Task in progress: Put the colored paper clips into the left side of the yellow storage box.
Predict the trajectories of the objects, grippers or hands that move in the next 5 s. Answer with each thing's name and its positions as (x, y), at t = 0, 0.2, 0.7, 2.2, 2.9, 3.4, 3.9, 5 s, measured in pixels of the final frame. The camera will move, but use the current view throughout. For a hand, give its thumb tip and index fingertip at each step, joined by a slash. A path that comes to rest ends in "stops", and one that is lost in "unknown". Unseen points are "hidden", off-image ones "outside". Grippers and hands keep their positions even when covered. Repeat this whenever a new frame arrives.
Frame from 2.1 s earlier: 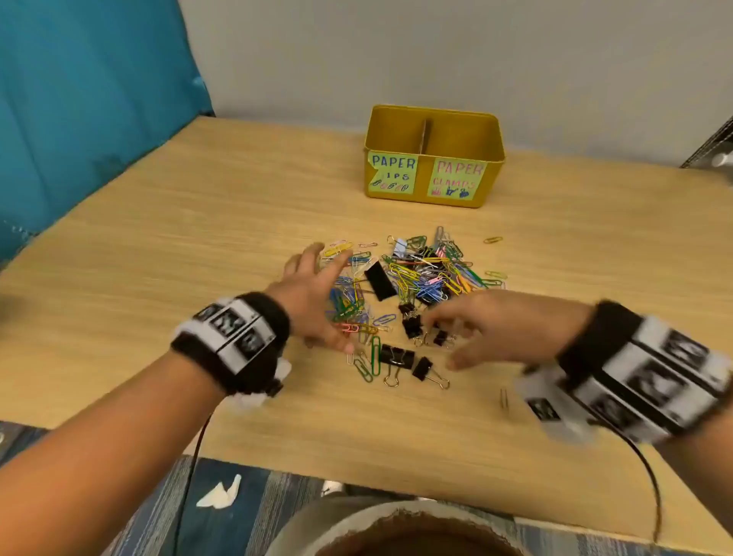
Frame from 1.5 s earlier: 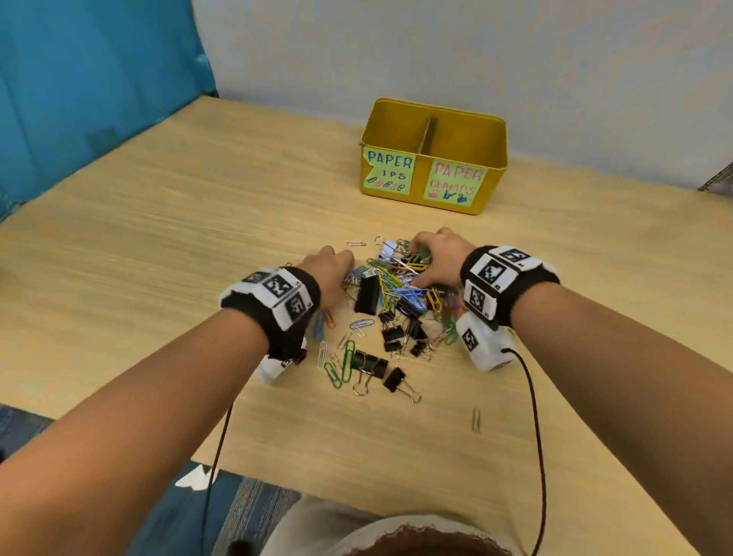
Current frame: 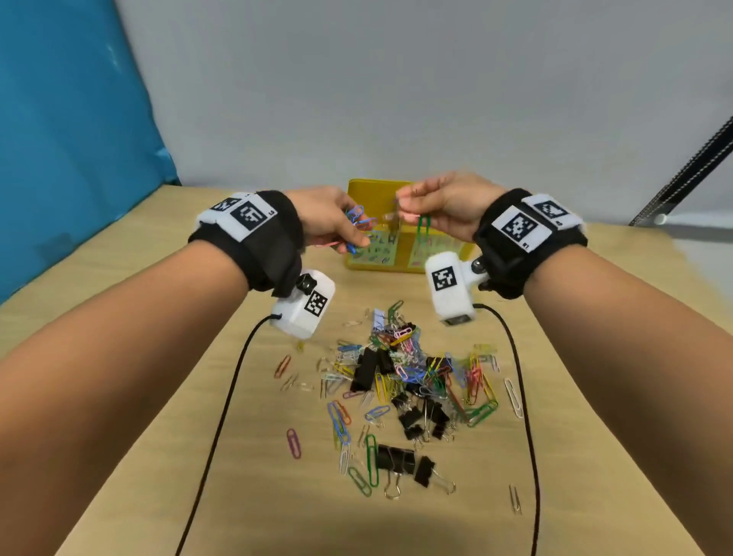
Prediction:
bunch of blue and red paper clips: (357, 221) (370, 199) hidden hidden hidden hidden hidden hidden
bunch of green paper clips: (421, 225) (392, 180) hidden hidden hidden hidden hidden hidden
large black binder clip: (365, 369) (365, 369) (365, 369) (334, 305) stops
shiny silver-blue binder clip: (379, 320) (379, 320) (379, 320) (379, 330) (383, 287) stops
left hand: (364, 246)/(363, 236) (371, 207)/(370, 197) (363, 204)/(378, 189) (335, 274)/(315, 294) (368, 363)/(381, 337) (375, 350)/(378, 327) (347, 340)/(365, 352) (369, 338)/(355, 325)
right hand: (405, 208)/(401, 198) (382, 168)/(385, 157) (385, 190)/(371, 184) (370, 316)/(369, 308) (421, 323)/(405, 330) (381, 348)/(387, 338) (400, 327)/(386, 322) (393, 333)/(386, 311)

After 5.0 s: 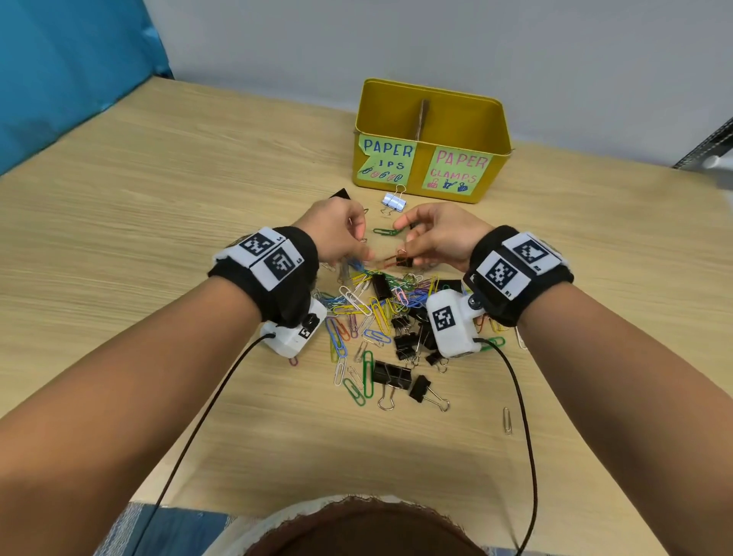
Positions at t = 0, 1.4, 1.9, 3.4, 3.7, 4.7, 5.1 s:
small black binder clip: (404, 260) (416, 221) (416, 221) (397, 245) (402, 227) (429, 243) (429, 243)
wide black binder clip: (392, 375) (392, 375) (392, 375) (392, 375) (392, 375) (399, 368) (359, 226)
left hand: (374, 256)/(360, 239) (374, 227)/(360, 227) (358, 265)/(372, 242) (282, 252)/(306, 235) (302, 284)/(330, 272) (395, 356)/(402, 359) (351, 227)/(352, 227)
right hand: (401, 253)/(395, 230) (417, 198)/(405, 178) (379, 283)/(389, 277) (418, 248)/(390, 250) (429, 229)/(400, 232) (441, 329)/(412, 300) (441, 230)/(438, 211)

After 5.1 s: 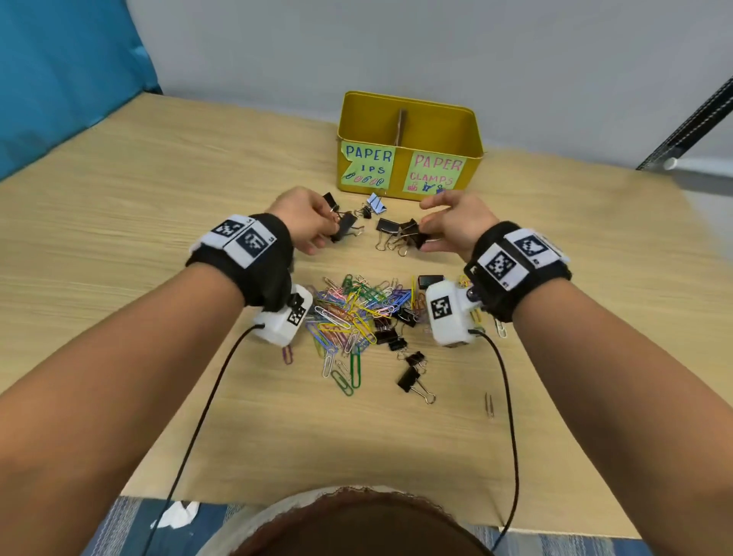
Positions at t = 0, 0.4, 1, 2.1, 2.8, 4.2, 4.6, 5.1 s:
pile of colored paper clips: (355, 315) (355, 315) (355, 315) (355, 315) (359, 338) (358, 339) (363, 338) (362, 335)
wide black binder clip: (344, 226) (337, 230) (327, 237) stops
medium black binder clip: hidden hidden hidden hidden hidden hidden (409, 283) (377, 253)
left hand: (336, 227)/(337, 226) (381, 284)/(382, 261) (379, 287)/(383, 293) (328, 297)/(343, 286) (383, 327)/(365, 258) (365, 318)/(353, 274) (354, 348)/(356, 294) (356, 306)/(351, 266)
right hand: (421, 228)/(417, 210) (399, 311)/(405, 291) (429, 263)/(412, 274) (393, 286)/(368, 279) (428, 279)/(421, 274) (402, 285)/(380, 286) (416, 287)/(388, 274) (474, 264)/(455, 266)

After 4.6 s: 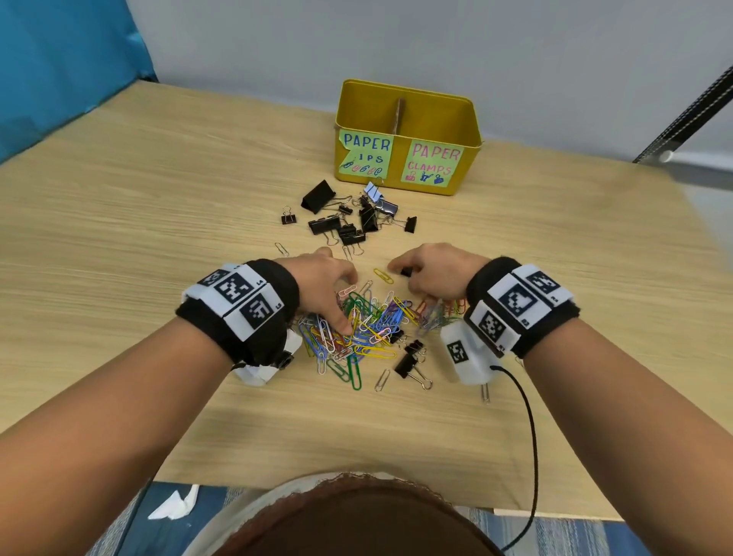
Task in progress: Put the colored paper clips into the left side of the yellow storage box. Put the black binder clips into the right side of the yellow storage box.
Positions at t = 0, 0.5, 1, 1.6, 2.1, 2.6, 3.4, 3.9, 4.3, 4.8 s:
pile of colored paper clips: (361, 326) (360, 323) (360, 323) (360, 323) (368, 302) (373, 318) stops
medium black binder clip: (407, 272) (382, 248) stops
handful of colored paper clips: hidden hidden hidden hidden hidden (393, 277) (381, 65) (369, 123) hidden hidden
left hand: (351, 334)/(354, 282) (353, 294)/(349, 254) (271, 255)/(283, 240) (325, 379)/(353, 295) (348, 292)/(338, 275) (350, 268)/(339, 267) (380, 56)/(378, 72) (361, 96)/(364, 101) (347, 233)/(365, 234) (349, 281)/(377, 266)
right hand: (413, 275)/(385, 262) (471, 252)/(452, 255) (480, 267)/(457, 262) (379, 328)/(388, 285) (385, 293)/(376, 278) (414, 273)/(390, 241) (402, 60)/(391, 35) (378, 93)/(359, 81) (426, 205)/(413, 214) (413, 264)/(391, 266)

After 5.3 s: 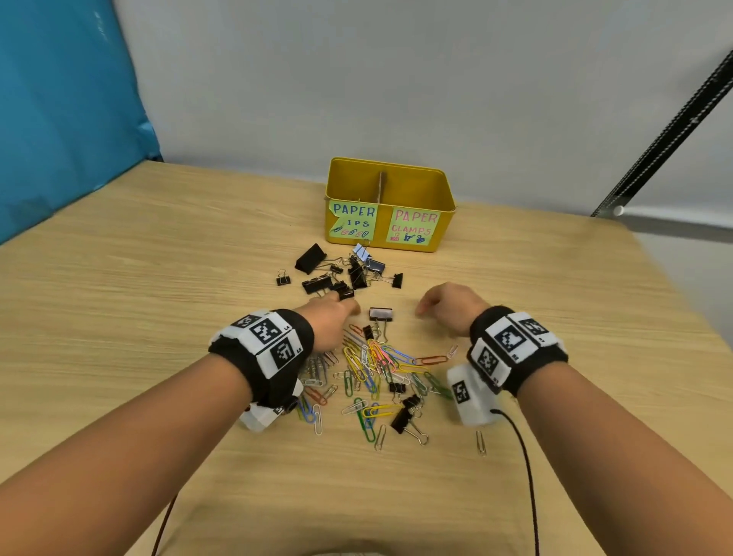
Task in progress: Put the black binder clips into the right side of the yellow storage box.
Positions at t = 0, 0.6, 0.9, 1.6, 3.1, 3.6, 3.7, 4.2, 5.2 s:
medium black binder clip: (380, 314) (380, 314) (380, 314) (380, 314) (380, 314) (380, 284) stops
handful of colored paper clips: hidden hidden hidden (367, 345) (363, 192) hidden hidden hidden hidden
left hand: (331, 332)/(359, 309) (343, 366)/(355, 345) (331, 427)/(348, 355) (343, 357)/(351, 345) (349, 184)/(362, 189) (319, 306)/(334, 304) (311, 308)/(332, 301) (303, 422)/(321, 359) (424, 405)/(430, 403)
right hand: (431, 307)/(419, 313) (428, 347)/(417, 335) (425, 392)/(427, 355) (371, 351)/(369, 333) (370, 170)/(365, 172) (390, 296)/(388, 306) (376, 303)/(370, 309) (391, 339)/(365, 343) (467, 412)/(452, 407)

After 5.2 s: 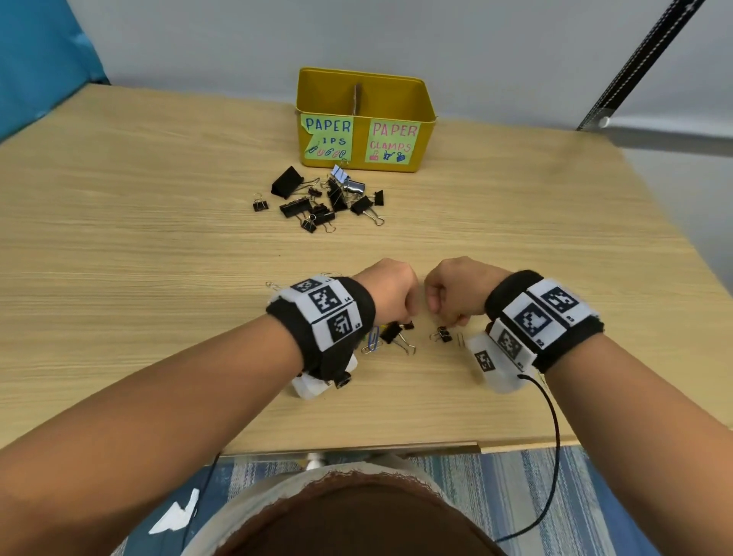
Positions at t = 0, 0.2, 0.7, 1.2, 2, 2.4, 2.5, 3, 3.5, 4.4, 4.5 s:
pile of colored paper clips: (371, 338) (371, 338) (372, 339) (359, 307) (350, 302) (348, 297) (347, 292) (346, 309) stops
bunch of yellow and white paper clips: hidden hidden hidden hidden hidden hidden hidden (324, 222) (318, 62) hidden hidden
bunch of white paper clips: hidden hidden hidden hidden hidden hidden hidden (376, 207) (347, 53) hidden hidden
left hand: (408, 312)/(414, 311) (394, 307)/(410, 308) (401, 330)/(403, 310) (357, 332)/(357, 268) (338, 348)/(343, 265) (330, 297)/(333, 277) (331, 292)/(333, 280) (327, 229)/(331, 226) (327, 79)/(324, 77) (305, 280)/(323, 263) (284, 275)/(296, 260)
right hand: (449, 316)/(435, 313) (474, 314)/(467, 302) (442, 309)/(444, 298) (395, 303)/(391, 284) (368, 342)/(350, 269) (351, 302)/(346, 276) (355, 296)/(349, 282) (381, 223)/(375, 218) (351, 75)/(353, 61) (377, 213)/(351, 216) (377, 215)/(352, 220)

